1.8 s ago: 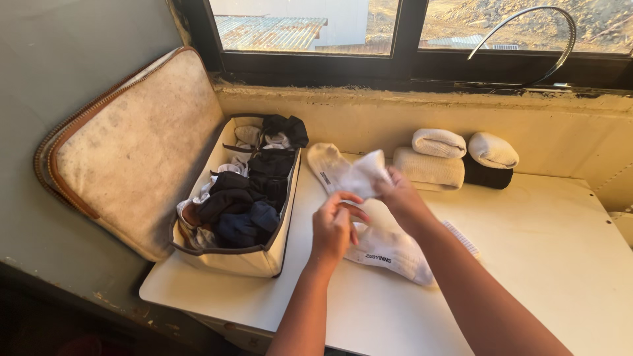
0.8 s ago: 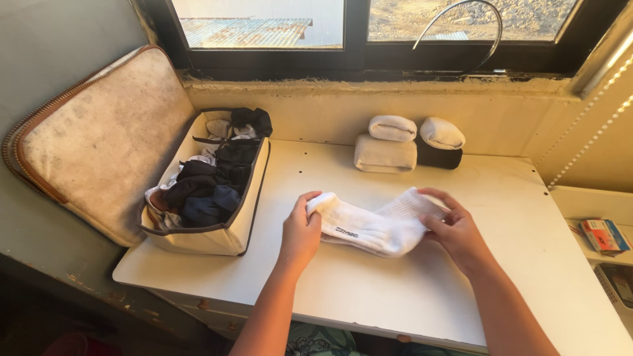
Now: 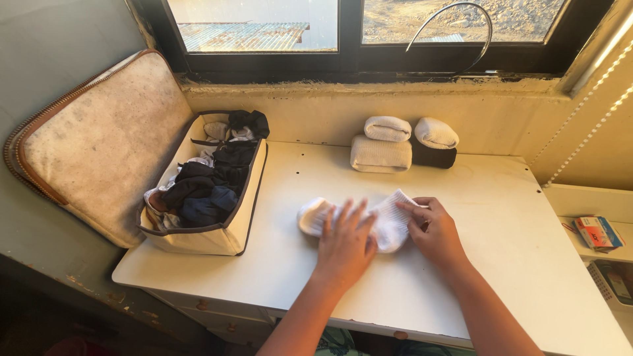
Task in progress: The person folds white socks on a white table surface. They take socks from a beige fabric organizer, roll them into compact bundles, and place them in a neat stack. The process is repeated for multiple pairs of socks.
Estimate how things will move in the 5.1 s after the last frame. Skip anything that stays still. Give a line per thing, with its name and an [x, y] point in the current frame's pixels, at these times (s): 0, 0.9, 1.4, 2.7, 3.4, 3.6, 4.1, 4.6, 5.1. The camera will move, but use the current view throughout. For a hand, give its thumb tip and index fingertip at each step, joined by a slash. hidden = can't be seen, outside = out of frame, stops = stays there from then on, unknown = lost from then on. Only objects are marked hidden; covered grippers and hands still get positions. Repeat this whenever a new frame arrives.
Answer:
pair of white socks with black lettering: [362, 223] [388, 235] [390, 232] [384, 237] [386, 240] [382, 240] [354, 266] [365, 261] [371, 263]
left hand: [375, 237]/[372, 212] [333, 206]/[334, 198] [325, 201]/[326, 200] [316, 191]/[312, 194] [324, 201]/[324, 193] [316, 197]/[326, 191] [334, 202]/[337, 191] [337, 204]/[340, 195] [339, 207]/[346, 203]
right hand: [411, 220]/[400, 200] [346, 225]/[338, 216] [339, 224]/[330, 209] [334, 220]/[324, 197] [334, 228]/[331, 217] [337, 232]/[333, 219] [357, 252]/[371, 237] [366, 211]/[360, 204] [375, 212]/[364, 205]

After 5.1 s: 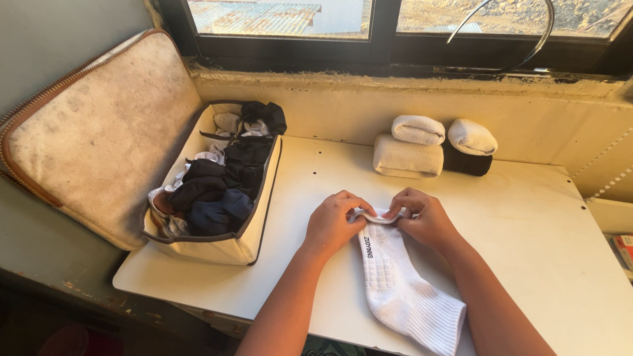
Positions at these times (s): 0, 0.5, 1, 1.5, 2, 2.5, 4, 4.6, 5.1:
pair of white socks with black lettering: [398, 284] [399, 287] [402, 287] [403, 290] [405, 291] [404, 281] [400, 268] [398, 232] [399, 236]
left hand: [365, 221]/[372, 216] [377, 217]/[372, 215] [370, 228]/[371, 216] [376, 226]/[373, 218] [378, 244]/[378, 228] [375, 241]/[376, 225] [385, 243]/[375, 224] [409, 247]/[365, 192] [412, 266]/[371, 192]
right hand: [401, 224]/[390, 216] [387, 219]/[390, 216] [391, 228]/[385, 213] [398, 239]/[386, 234] [397, 240]/[391, 227] [394, 245]/[390, 229] [394, 246]/[393, 225] [398, 221]/[400, 199] [407, 227]/[403, 209]

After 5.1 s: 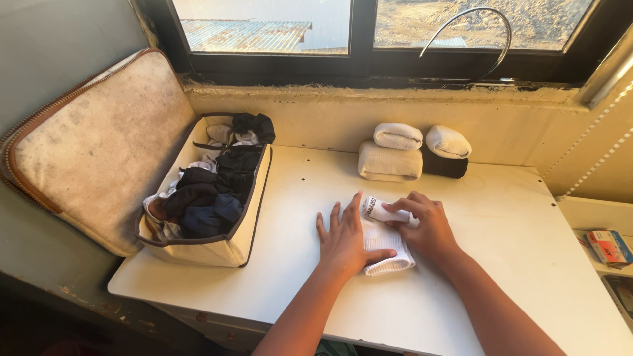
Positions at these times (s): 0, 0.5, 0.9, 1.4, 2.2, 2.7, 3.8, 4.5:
pair of white socks with black lettering: [384, 232] [387, 238] [386, 238] [388, 237] [374, 210] [366, 197] [366, 209] [367, 212]
left hand: [396, 260]/[356, 192] [397, 258]/[378, 207] [398, 259]/[365, 197] [384, 233]/[372, 209] [377, 218]/[363, 199] [342, 209]/[342, 191] [376, 218]/[369, 202] [385, 228]/[356, 200]
right hand: [391, 223]/[386, 206] [389, 223]/[391, 212] [390, 233]/[381, 211] [389, 238]/[386, 223] [379, 220]/[372, 187] [374, 218]/[366, 199] [372, 226]/[372, 199] [370, 232]/[373, 199]

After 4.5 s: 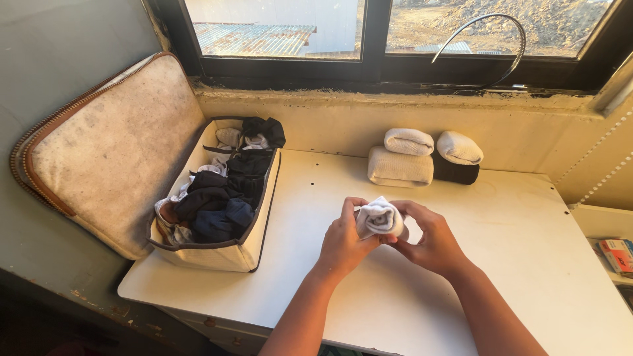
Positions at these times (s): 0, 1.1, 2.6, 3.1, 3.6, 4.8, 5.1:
pair of white socks with black lettering: [380, 220] [379, 195] [373, 215] [370, 223] [373, 224] [390, 203] [406, 197]
left hand: [399, 237]/[367, 208] [367, 207]/[331, 199] [375, 223]/[370, 198] [383, 237]/[369, 209] [390, 247]/[373, 212] [377, 221]/[376, 214] [397, 238]/[387, 219]
right hand: [383, 240]/[386, 207] [380, 210]/[386, 184] [382, 233]/[373, 208] [384, 245]/[374, 220] [393, 248]/[375, 219] [399, 211]/[400, 187] [413, 204]/[414, 185]

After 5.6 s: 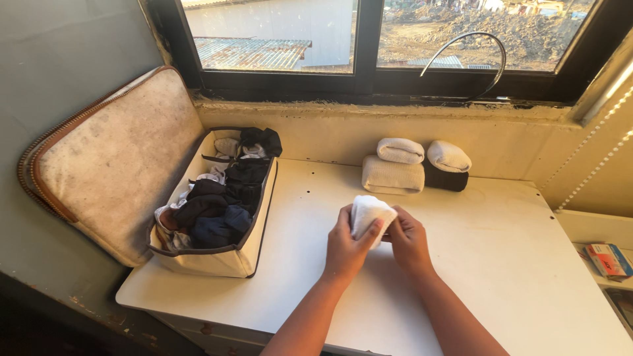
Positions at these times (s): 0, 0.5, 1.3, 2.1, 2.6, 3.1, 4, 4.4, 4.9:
left hand: [380, 221]/[362, 208] [376, 235]/[368, 203] [355, 221]/[352, 205] [383, 238]/[374, 206] [360, 228]/[372, 212] [370, 232]/[374, 206] [369, 239]/[362, 210] [353, 226]/[360, 200] [376, 227]/[351, 199]
right hand: [388, 212]/[374, 213] [375, 229]/[371, 201] [375, 233]/[373, 213] [383, 232]/[384, 212] [372, 236]/[378, 222] [378, 229]/[385, 213] [395, 228]/[382, 214] [380, 230]/[370, 203] [392, 230]/[373, 217]

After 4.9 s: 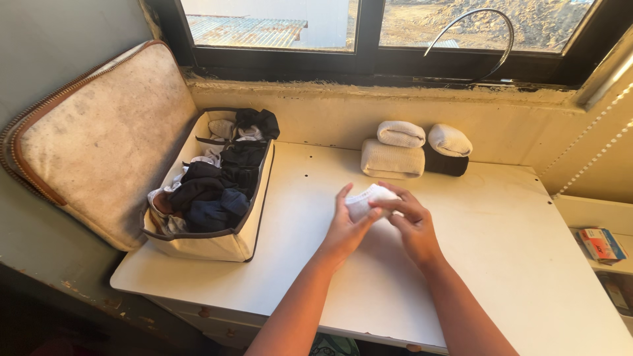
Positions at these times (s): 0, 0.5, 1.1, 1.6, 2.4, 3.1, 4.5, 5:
pair of white socks with black lettering: [369, 203] [375, 210] [374, 209] [369, 214] [379, 215] [334, 154] [322, 142] [322, 142]
left hand: [378, 213]/[352, 184] [369, 200]/[363, 208] [371, 200]/[362, 191] [362, 199]/[356, 202] [390, 215]/[377, 214] [308, 177]/[302, 165] [193, 173]/[180, 159] [183, 174]/[176, 183]
right hand: [394, 216]/[375, 202] [379, 200]/[379, 209] [385, 197]/[379, 195] [381, 199]/[380, 203] [393, 195]/[388, 209] [324, 166]/[347, 149] [199, 152]/[191, 150] [188, 164]/[200, 158]

